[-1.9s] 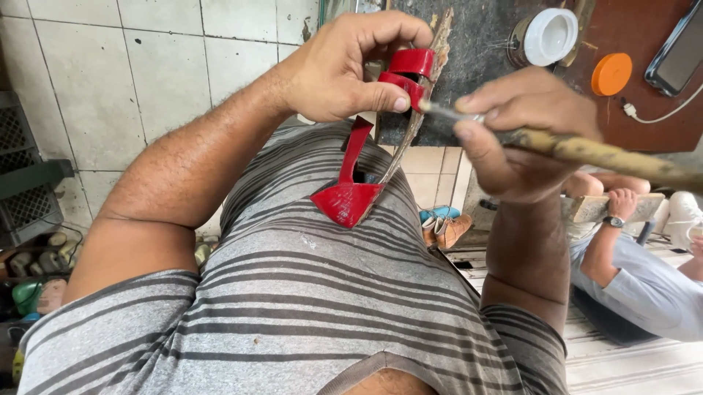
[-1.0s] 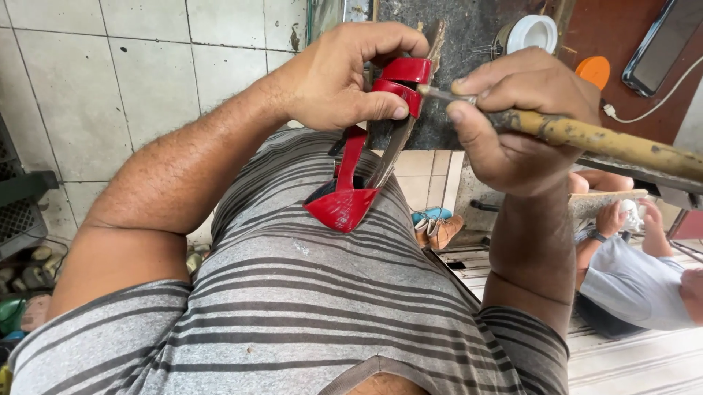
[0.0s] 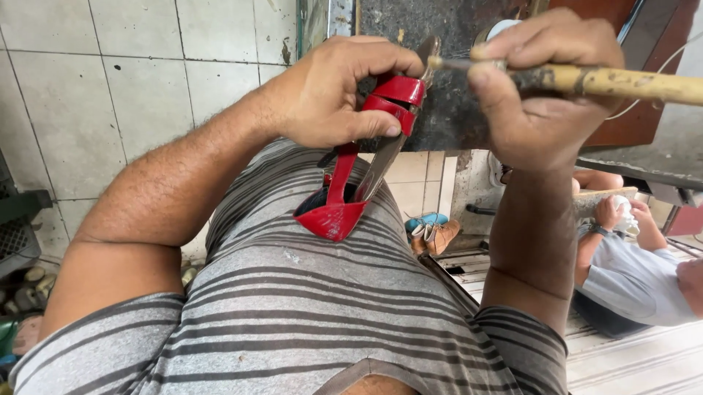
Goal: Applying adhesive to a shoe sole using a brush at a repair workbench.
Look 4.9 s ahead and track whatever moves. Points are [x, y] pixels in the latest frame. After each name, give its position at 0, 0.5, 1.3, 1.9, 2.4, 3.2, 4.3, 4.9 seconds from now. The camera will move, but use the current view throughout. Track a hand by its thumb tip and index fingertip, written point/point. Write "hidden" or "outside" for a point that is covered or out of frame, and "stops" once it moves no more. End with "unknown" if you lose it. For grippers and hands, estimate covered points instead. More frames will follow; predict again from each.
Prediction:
red strappy sandal: [379, 154] [382, 159] [379, 145] [339, 123] [301, 98] [305, 168] [214, 200] outside
long wooden-handled glue brush: [593, 81] [529, 7] [552, 91] [496, 152] [418, 124] [447, 185] [335, 239] outside
left hand: [400, 131]/[409, 91] [405, 137]/[419, 93] [397, 116]/[406, 79] [353, 87]/[354, 49] [310, 55]/[316, 26] [315, 139]/[333, 98] [182, 174]/[218, 113] outside
right hand: [474, 69]/[507, 69] [465, 15]/[472, 31] [442, 111]/[481, 90] [385, 108]/[416, 112] [321, 141]/[343, 134] [354, 158]/[389, 155] [234, 217]/[255, 232] outside

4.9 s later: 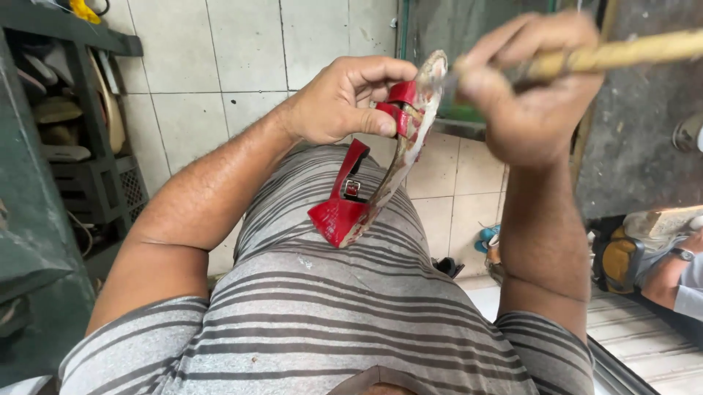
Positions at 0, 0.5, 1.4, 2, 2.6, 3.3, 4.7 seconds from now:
red strappy sandal: [398, 157] [331, 1] outside [428, 148] [614, 227] [666, 110] [479, 104]
long wooden-handled glue brush: [593, 58] outside outside [547, 196] outside outside outside
left hand: [395, 133]/[424, 81] outside outside [419, 95]/[449, 63] [537, 251]/[574, 197] [601, 156]/[634, 81] [446, 157]/[441, 137]
right hand: [450, 92]/[481, 94] outside outside [422, 174]/[441, 187] [599, 257]/[607, 264] outside outside

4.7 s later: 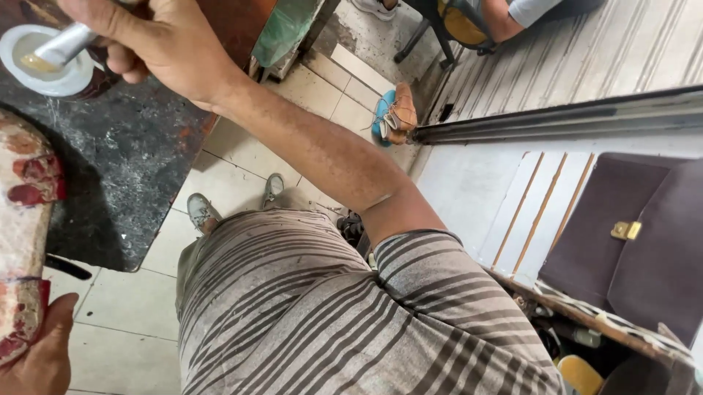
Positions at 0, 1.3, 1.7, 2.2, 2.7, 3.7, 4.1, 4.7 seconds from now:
red strappy sandal: [20, 236] [25, 187] [17, 193] [23, 191] [12, 181] outside outside outside
long wooden-handled glue brush: [93, 24] [102, 83] [25, 42] [66, 117] [54, 201] [69, 141] [207, 293] [34, 216]
left hand: [73, 300]/[35, 301] [64, 246]/outside [20, 252]/outside [33, 247]/outside [42, 238]/outside [17, 225]/outside [1, 223]/outside [4, 222]/outside
right hand: [94, 20]/outside [5, 135]/[7, 125] outside [28, 181]/[32, 176] outside/[8, 230] outside [69, 283]/[93, 277] outside

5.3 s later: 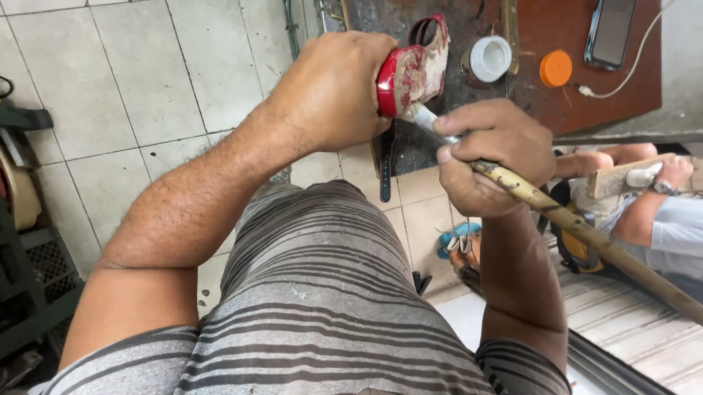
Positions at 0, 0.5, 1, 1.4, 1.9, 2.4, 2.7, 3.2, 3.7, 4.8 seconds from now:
red strappy sandal: [417, 71] [408, 69] [409, 72] [405, 59] [394, 37] [372, 14] [379, 21] outside [434, 35] [369, 83]
long wooden-handled glue brush: [566, 219] [555, 192] [552, 210] [544, 223] [539, 170] [546, 82] outside [591, 54] [625, 129] [554, 50]
left hand: [386, 113]/[385, 75] [373, 112]/[379, 67] [373, 118]/[376, 73] [371, 107]/[370, 57] [364, 86]/[365, 36] [332, 51]/[344, 8] [346, 64]/[356, 23] [392, 62]/outside [399, 107]/[377, 18] [333, 76]/[370, 69]
right hand: [444, 141]/[455, 149] [438, 123]/[450, 131] [429, 130]/[439, 142] [428, 135]/[494, 119] [414, 86]/[426, 106] [421, 52]/[435, 60] [389, 6]/outside [475, 36]/[510, 33] [530, 74]/[559, 93] [445, 59]/[476, 43]

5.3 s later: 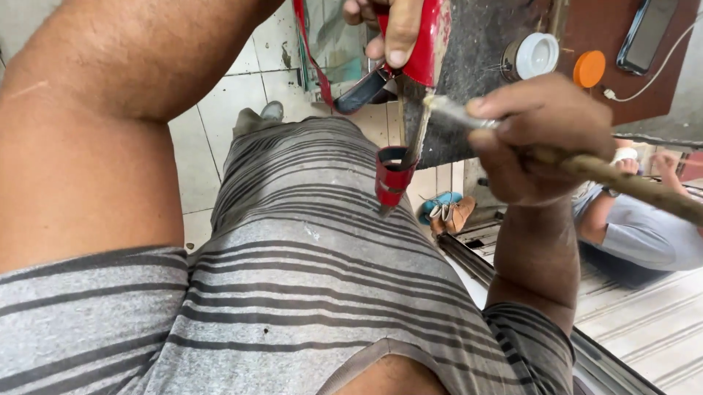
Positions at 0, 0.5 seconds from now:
red strappy sandal: [420, 99] [399, 102]
long wooden-handled glue brush: [582, 166] [685, 115]
right hand: [470, 142]/[486, 153] [598, 83]/[614, 83]

